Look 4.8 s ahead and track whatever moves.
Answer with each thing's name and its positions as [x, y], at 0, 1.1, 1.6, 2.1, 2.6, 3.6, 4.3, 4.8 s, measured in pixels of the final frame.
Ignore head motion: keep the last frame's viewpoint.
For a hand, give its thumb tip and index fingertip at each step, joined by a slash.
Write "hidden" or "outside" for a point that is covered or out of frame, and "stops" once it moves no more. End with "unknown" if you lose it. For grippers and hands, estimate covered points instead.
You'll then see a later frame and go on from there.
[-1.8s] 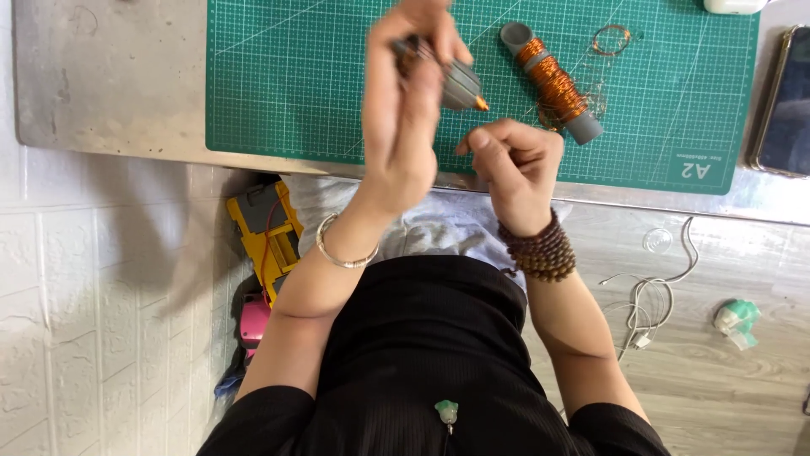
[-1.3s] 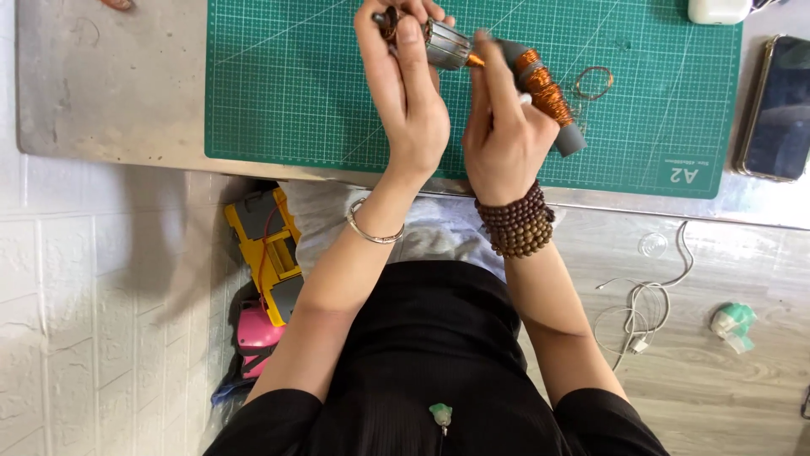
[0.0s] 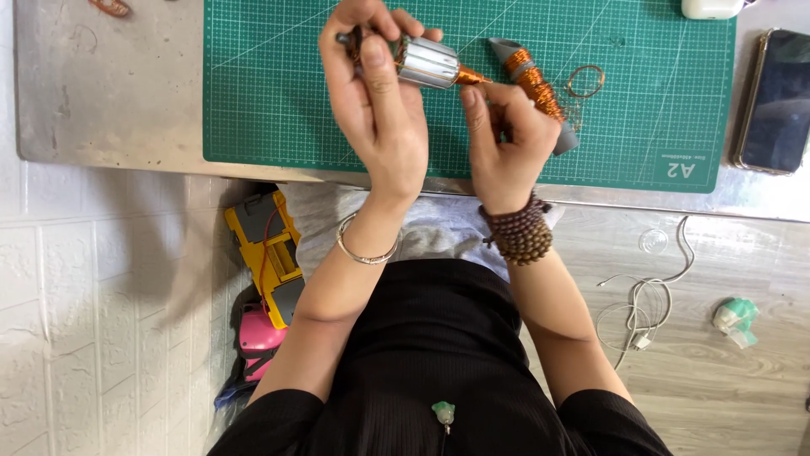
metal motor armature: [424, 61] [443, 57] [455, 81] [465, 82] [469, 79] [462, 70] [454, 88] [458, 72]
gray tube wound with copper wire: [533, 86] [533, 86] [533, 86] [533, 86] [533, 86] [533, 86] [559, 55] [593, 45]
left hand: [372, 49]/[381, 21] outside/[458, 19] [453, 36]/[461, 45] [464, 72]/[505, 36] [462, 87]/[492, 13] [468, 85]/[494, 29] [467, 95]/[482, 74] [483, 80]/[502, 57]
right hand: [466, 91]/[469, 95] [453, 105]/[449, 122] [460, 84]/[472, 89] [469, 75]/[483, 78] [481, 78]/[498, 86] [502, 49]/[506, 53] [542, 83]/[569, 51] [588, 78]/[576, 42]

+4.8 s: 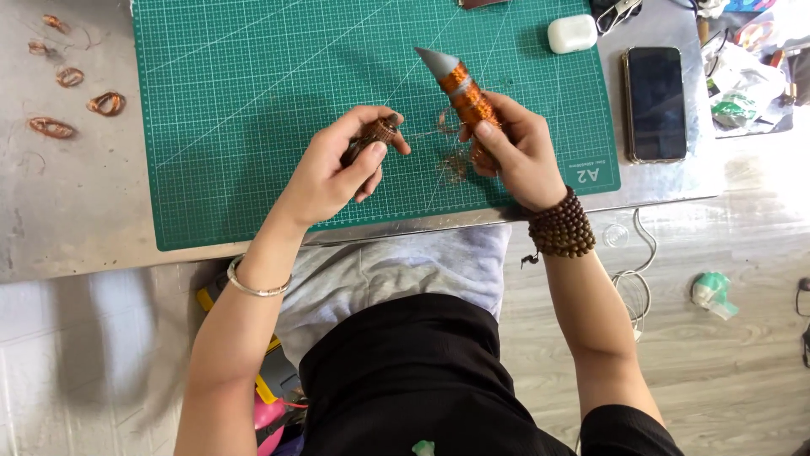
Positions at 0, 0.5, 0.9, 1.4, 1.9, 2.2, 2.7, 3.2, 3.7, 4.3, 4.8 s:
metal motor armature: [367, 142] [384, 213] [382, 267] [378, 296] [367, 274] [350, 146] [331, 85] [355, 69] [365, 87] [362, 74] [362, 70]
gray tube wound with copper wire: [470, 103] [493, 105] [508, 150] [513, 215] [500, 180] [464, 121] [407, 96] stops
left hand: [387, 145]/[402, 122] [408, 222]/[428, 189] [407, 276]/[426, 244] [397, 299]/[420, 270] [388, 278]/[419, 256] [371, 152]/[388, 116] [349, 88]/[363, 63] [373, 73]/[380, 43] [381, 93]/[390, 66] [380, 78]/[389, 50] [380, 75]/[386, 42]
right hand: [479, 125]/[465, 97] [496, 153]/[488, 101] [494, 193]/[506, 127] [480, 234]/[510, 185] [473, 203]/[501, 158] [471, 154]/[479, 119] [441, 80]/[446, 83] [402, 88]/[409, 84] [428, 76]/[424, 75] [425, 67]/[428, 73] [412, 73]/[416, 63]

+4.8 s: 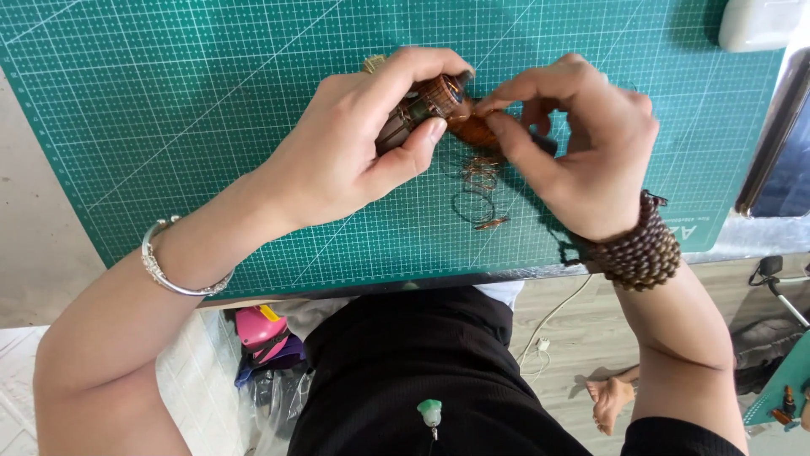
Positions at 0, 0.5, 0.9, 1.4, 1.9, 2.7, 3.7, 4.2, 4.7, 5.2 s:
metal motor armature: [410, 117] [420, 114] [427, 100] [436, 98] [437, 100] [442, 104] [457, 85] [426, 106] [423, 101] [444, 108]
left hand: [442, 127]/[460, 69] [452, 123]/[473, 73] [459, 106]/[476, 58] [466, 104]/[489, 57] [468, 107]/[487, 60] [470, 117]/[490, 64] [481, 102]/[503, 50] [446, 119]/[462, 81] [439, 121]/[455, 71] [456, 121]/[481, 72]
right hand: [490, 107]/[503, 98] [497, 104]/[503, 114] [481, 117]/[485, 103] [507, 99]/[512, 104] [503, 112]/[513, 111] [494, 111]/[512, 105] [523, 122]/[534, 112] [515, 168]/[520, 146] [491, 125]/[488, 110] [511, 124]/[505, 111]

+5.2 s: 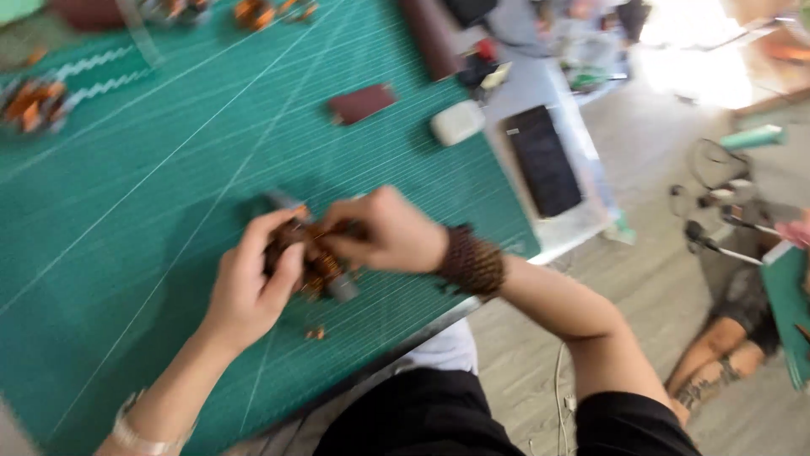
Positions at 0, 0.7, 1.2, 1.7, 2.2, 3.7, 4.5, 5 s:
metal motor armature: [283, 248] [275, 248] [278, 258] [257, 268] [230, 264] [220, 255] [291, 216] [286, 212]
gray tube wound with copper wire: [316, 253] [316, 253] [316, 253] [332, 210] [328, 199] [340, 201] stops
left hand: [295, 252]/[298, 219] [285, 251]/[291, 222] [296, 260]/[297, 222] [278, 273]/[280, 232] [250, 267]/[252, 226] [243, 258]/[245, 215] [312, 217]/[312, 175] [304, 216]/[307, 184]
right hand: [324, 240]/[319, 234] [328, 250]/[321, 249] [325, 243]/[334, 244] [347, 209]/[354, 220] [348, 209]/[365, 216] [340, 216]/[341, 216] [333, 219]/[350, 233] [354, 210]/[349, 214]

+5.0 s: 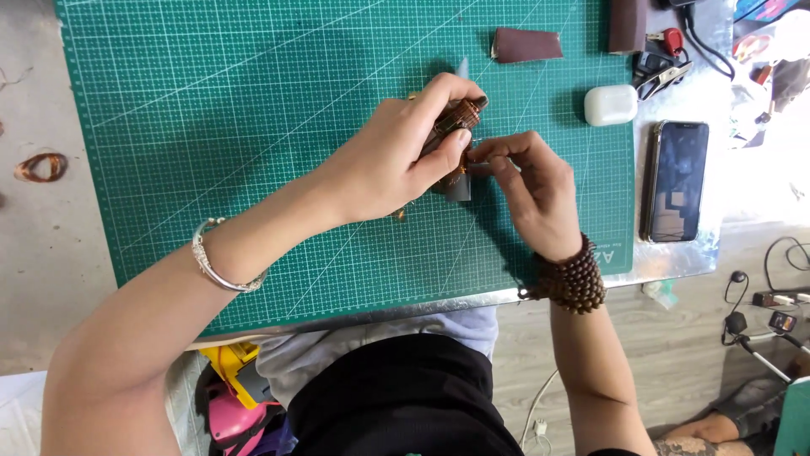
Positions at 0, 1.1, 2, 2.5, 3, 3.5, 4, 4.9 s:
metal motor armature: [449, 127] [464, 109] [454, 107] [455, 107] [467, 116] [473, 119] [473, 122] [464, 95]
gray tube wound with copper wire: [458, 155] [458, 155] [458, 155] [458, 155] [458, 155] [458, 155] [458, 155] [487, 144]
left hand: [468, 136]/[482, 106] [480, 119]/[491, 91] [469, 115]/[482, 86] [471, 115]/[482, 88] [479, 125]/[498, 100] [486, 128]/[505, 105] [484, 127]/[505, 103] [484, 110]/[503, 72]
right hand: [497, 156]/[486, 158] [513, 134]/[507, 136] [524, 127]/[520, 129] [497, 145]/[497, 144] [492, 139]/[497, 138] [517, 127]/[517, 128] [559, 109]/[552, 115] [536, 122]/[534, 125]

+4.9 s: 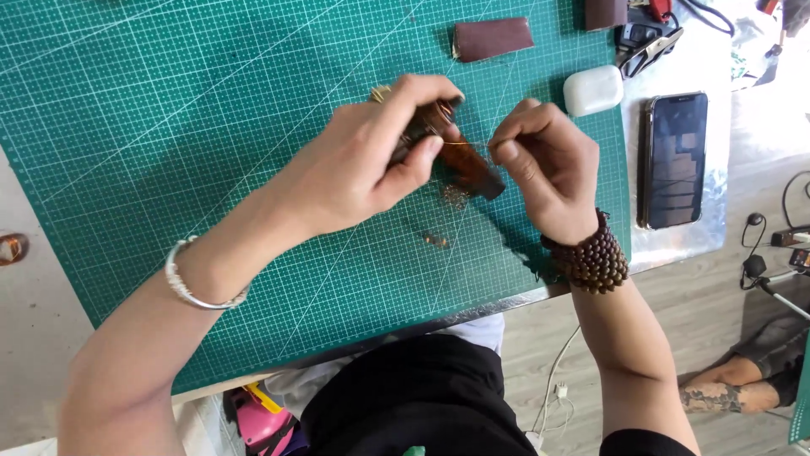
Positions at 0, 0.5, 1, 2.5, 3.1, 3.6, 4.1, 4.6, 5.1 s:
metal motor armature: [415, 130] [349, 150] [363, 203] [345, 172] [373, 204] [386, 218] [382, 219] [380, 213] [373, 207]
gray tube wound with copper wire: [461, 155] [506, 118] [546, 87] [631, 135] [603, 94] [585, 93] [571, 92] [563, 96] [642, 130]
left hand: [439, 144]/[455, 100] [377, 146]/[399, 112] [364, 188]/[408, 158] [370, 179]/[382, 127] [358, 175]/[389, 112] [403, 267]/[397, 132] [395, 270]/[403, 134] [392, 261]/[406, 135] [390, 252]/[396, 129]
right hand: [502, 142]/[501, 144] [472, 142]/[464, 154] [464, 137]/[485, 150] [515, 208]/[522, 206] [414, 190]/[449, 174] [447, 97]/[479, 86] [481, 92]/[517, 122] [491, 101]/[515, 127] [537, 168]/[557, 157]

